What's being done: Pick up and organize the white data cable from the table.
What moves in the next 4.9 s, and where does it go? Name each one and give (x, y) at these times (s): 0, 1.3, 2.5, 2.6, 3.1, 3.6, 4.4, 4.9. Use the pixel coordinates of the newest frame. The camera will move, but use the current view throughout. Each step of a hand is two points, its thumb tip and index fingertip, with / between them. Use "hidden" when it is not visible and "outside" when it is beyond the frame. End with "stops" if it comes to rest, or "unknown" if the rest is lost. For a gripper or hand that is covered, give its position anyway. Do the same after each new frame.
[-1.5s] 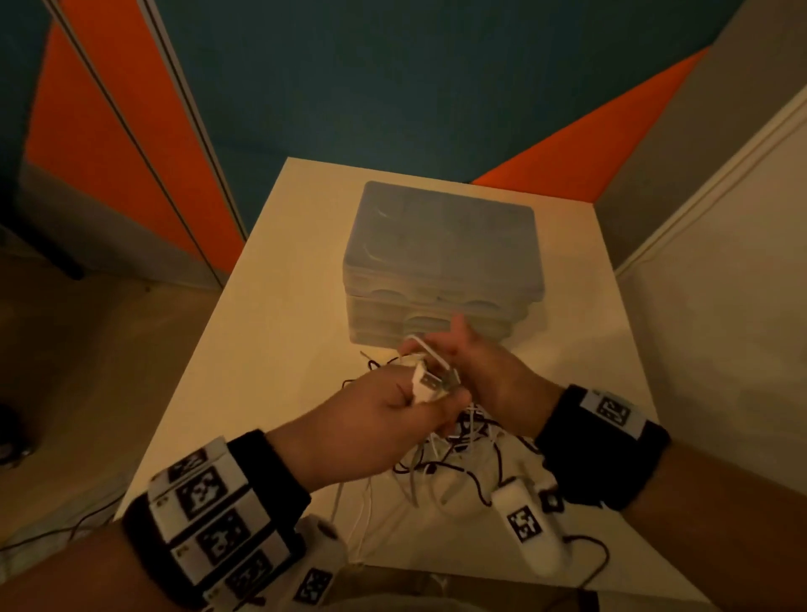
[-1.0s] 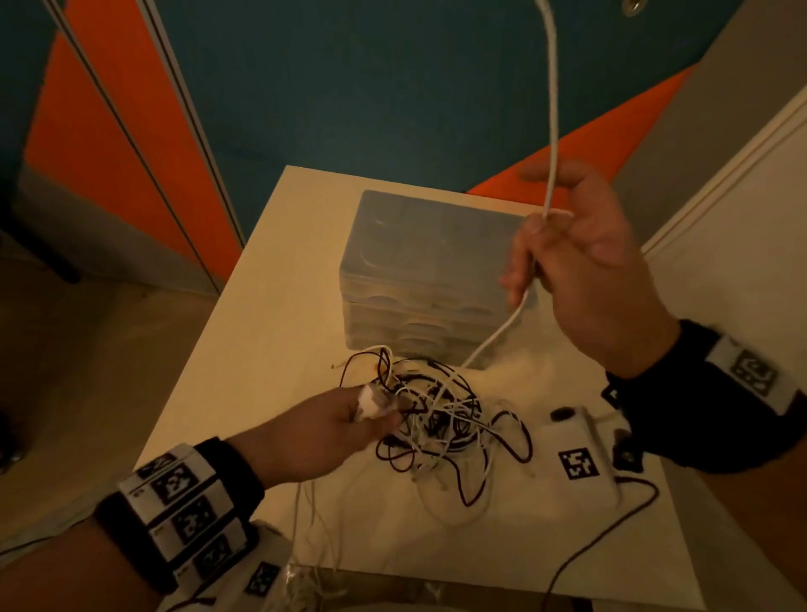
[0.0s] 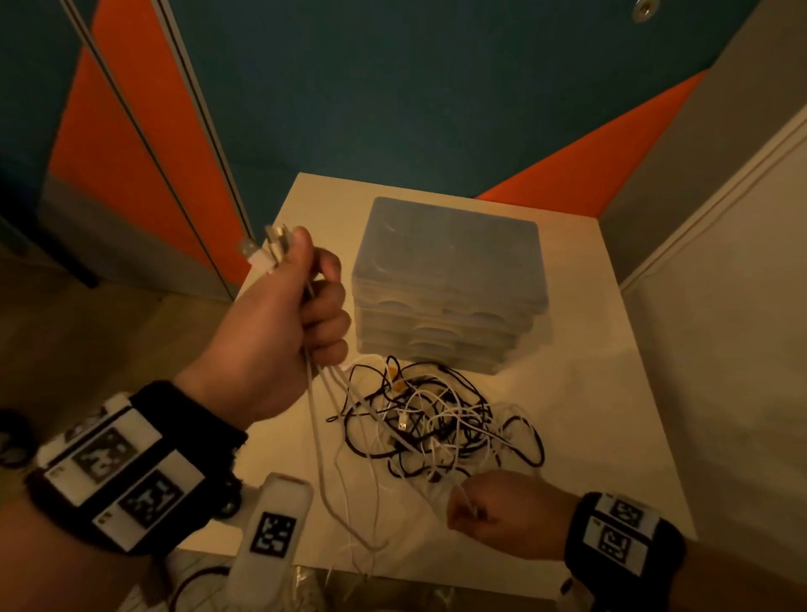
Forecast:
bundle of white data cables: (315, 379) (425, 336) (403, 316) (387, 303) (427, 364) (324, 434) (300, 385) (296, 383)
left hand: (301, 230)/(332, 283) (468, 331)/(466, 369) (452, 303)/(443, 356) (457, 273)/(435, 343) (473, 384)/(421, 421) (430, 323)/(427, 369) (347, 230)/(363, 295) (343, 227)/(360, 296)
right hand: (452, 517)/(448, 519) (404, 410)/(406, 418) (419, 404)/(415, 399) (425, 401)/(422, 400) (457, 379)/(434, 354) (490, 490)/(480, 513) (499, 518)/(481, 518) (456, 530)/(441, 537)

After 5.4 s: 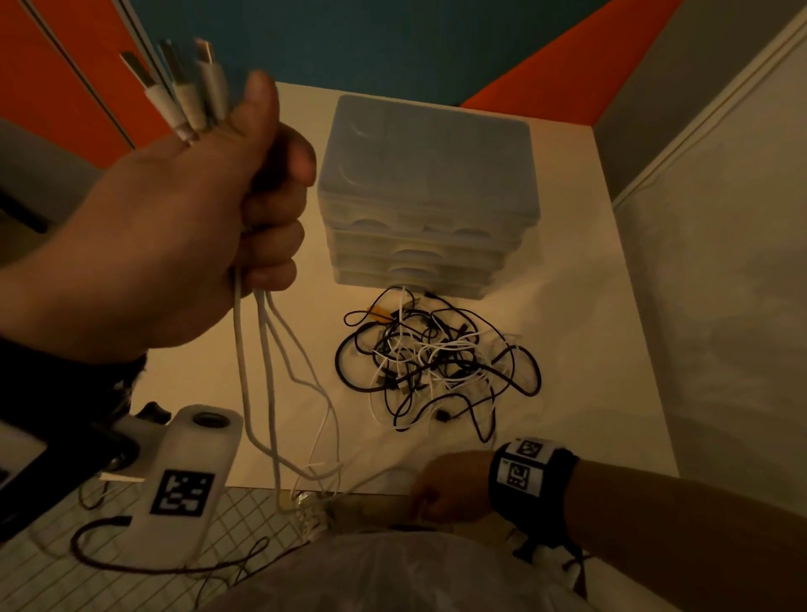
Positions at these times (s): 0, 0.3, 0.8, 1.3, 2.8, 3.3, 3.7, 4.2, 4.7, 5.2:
bundle of white data cables: (255, 309) (250, 334) (211, 369) (156, 379) (313, 382) (348, 370) (371, 324) (292, 340) (416, 267) (310, 347)
left hand: (257, 71)/(300, 183) (298, 161)/(325, 251) (260, 216)/(289, 294) (207, 220)/(237, 299) (397, 249)/(422, 274) (432, 229)/(437, 254) (393, 133)/(418, 203) (429, 183)/(370, 244) (440, 279)/(406, 307) (398, 215)/(411, 266)
right hand: (425, 506)/(411, 511) (429, 399)/(413, 404) (375, 306)/(358, 304) (369, 312)/(366, 302) (450, 245)/(446, 248) (411, 285)/(411, 289) (421, 313)/(415, 313) (463, 292)/(458, 302) (445, 287)/(432, 293) (473, 503)/(455, 473)

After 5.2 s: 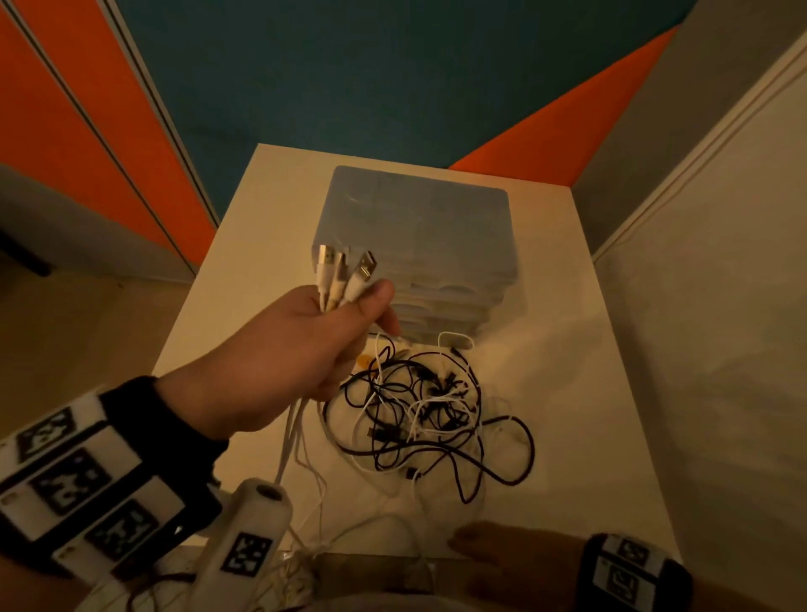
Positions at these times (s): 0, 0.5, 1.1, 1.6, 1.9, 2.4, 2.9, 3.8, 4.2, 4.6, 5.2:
bundle of white data cables: (298, 414) (322, 451) (336, 413) (325, 371) (286, 354) (313, 411) (324, 432) (320, 428) (334, 416) (359, 372) (316, 390)
left hand: (382, 293)/(395, 335) (417, 337)/(418, 388) (379, 291)/(410, 336) (337, 232)/(345, 280) (271, 179)/(286, 239) (413, 292)/(366, 332) (393, 287)/(343, 339) (385, 305)/(360, 359) (394, 294)/(410, 354) (409, 249)/(434, 292) (403, 287)/(370, 328)
right hand: (462, 567)/(445, 533) (466, 337)/(474, 336) (416, 358)/(389, 334) (411, 440)/(397, 449) (462, 392)/(449, 396) (467, 337)/(448, 332) (501, 479)/(481, 477) (474, 339)/(470, 339) (562, 223)/(550, 226) (437, 374)/(427, 367) (476, 376)/(443, 341)

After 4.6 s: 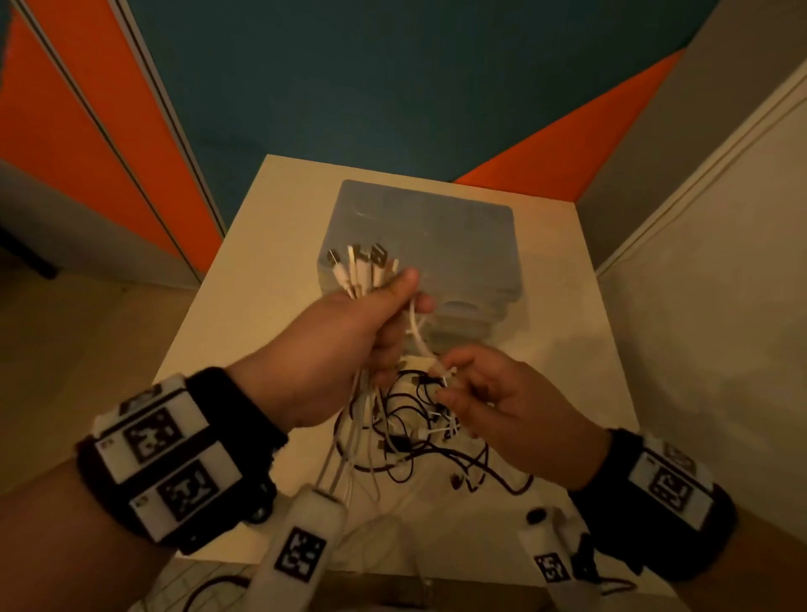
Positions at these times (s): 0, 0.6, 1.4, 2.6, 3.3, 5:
bundle of white data cables: (363, 391) (320, 410) (336, 420) (302, 413) (391, 352) (393, 320)
left hand: (415, 269)/(439, 313) (409, 308)/(376, 348) (401, 301)/(406, 348) (390, 299)/(397, 335) (429, 372)/(413, 357) (436, 336)/(429, 339)
right hand: (441, 394)/(430, 386) (479, 394)/(446, 357) (439, 371)/(414, 355) (463, 320)/(435, 297) (446, 388)/(432, 261) (427, 299)/(416, 260)

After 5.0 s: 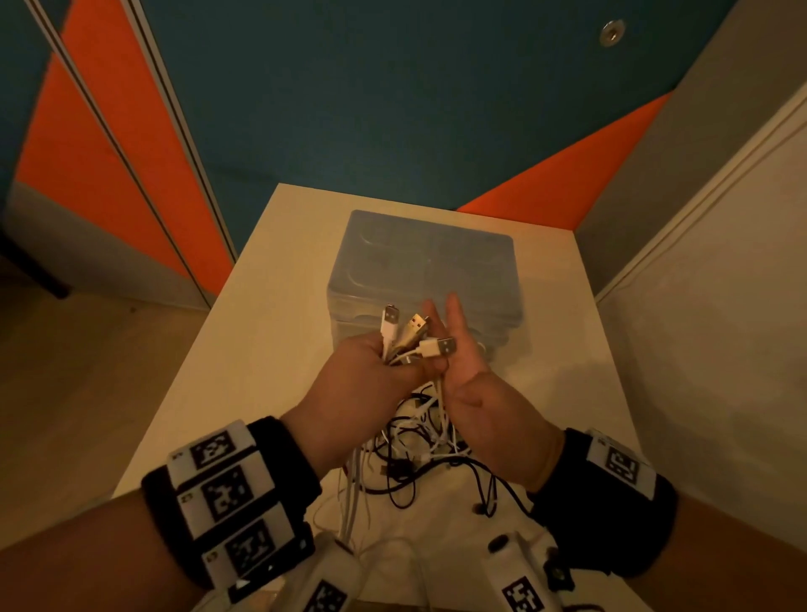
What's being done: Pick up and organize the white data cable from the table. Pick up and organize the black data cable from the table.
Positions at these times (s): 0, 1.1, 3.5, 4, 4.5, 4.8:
bundle of white data cables: (403, 347) (260, 380) hidden (450, 363) hidden hidden
left hand: (443, 363)/(437, 365) (295, 232)/(271, 271) unknown
right hand: (436, 328)/(425, 291) (527, 379)/(534, 395) unknown

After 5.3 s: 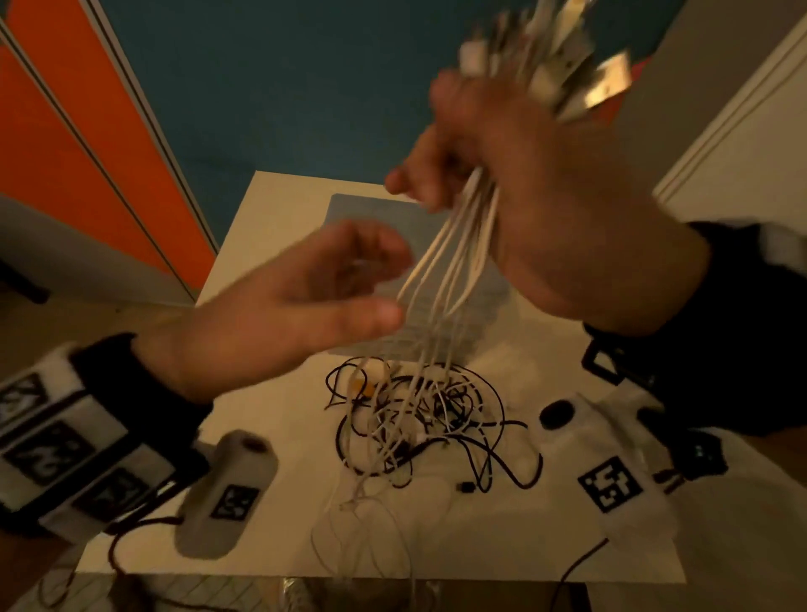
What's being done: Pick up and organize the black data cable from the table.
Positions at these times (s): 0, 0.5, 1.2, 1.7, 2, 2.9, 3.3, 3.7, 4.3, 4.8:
bundle of white data cables: hidden (455, 244) (383, 431) (368, 484) (347, 494) (333, 466) (310, 474) (311, 494) (328, 461) (367, 444)

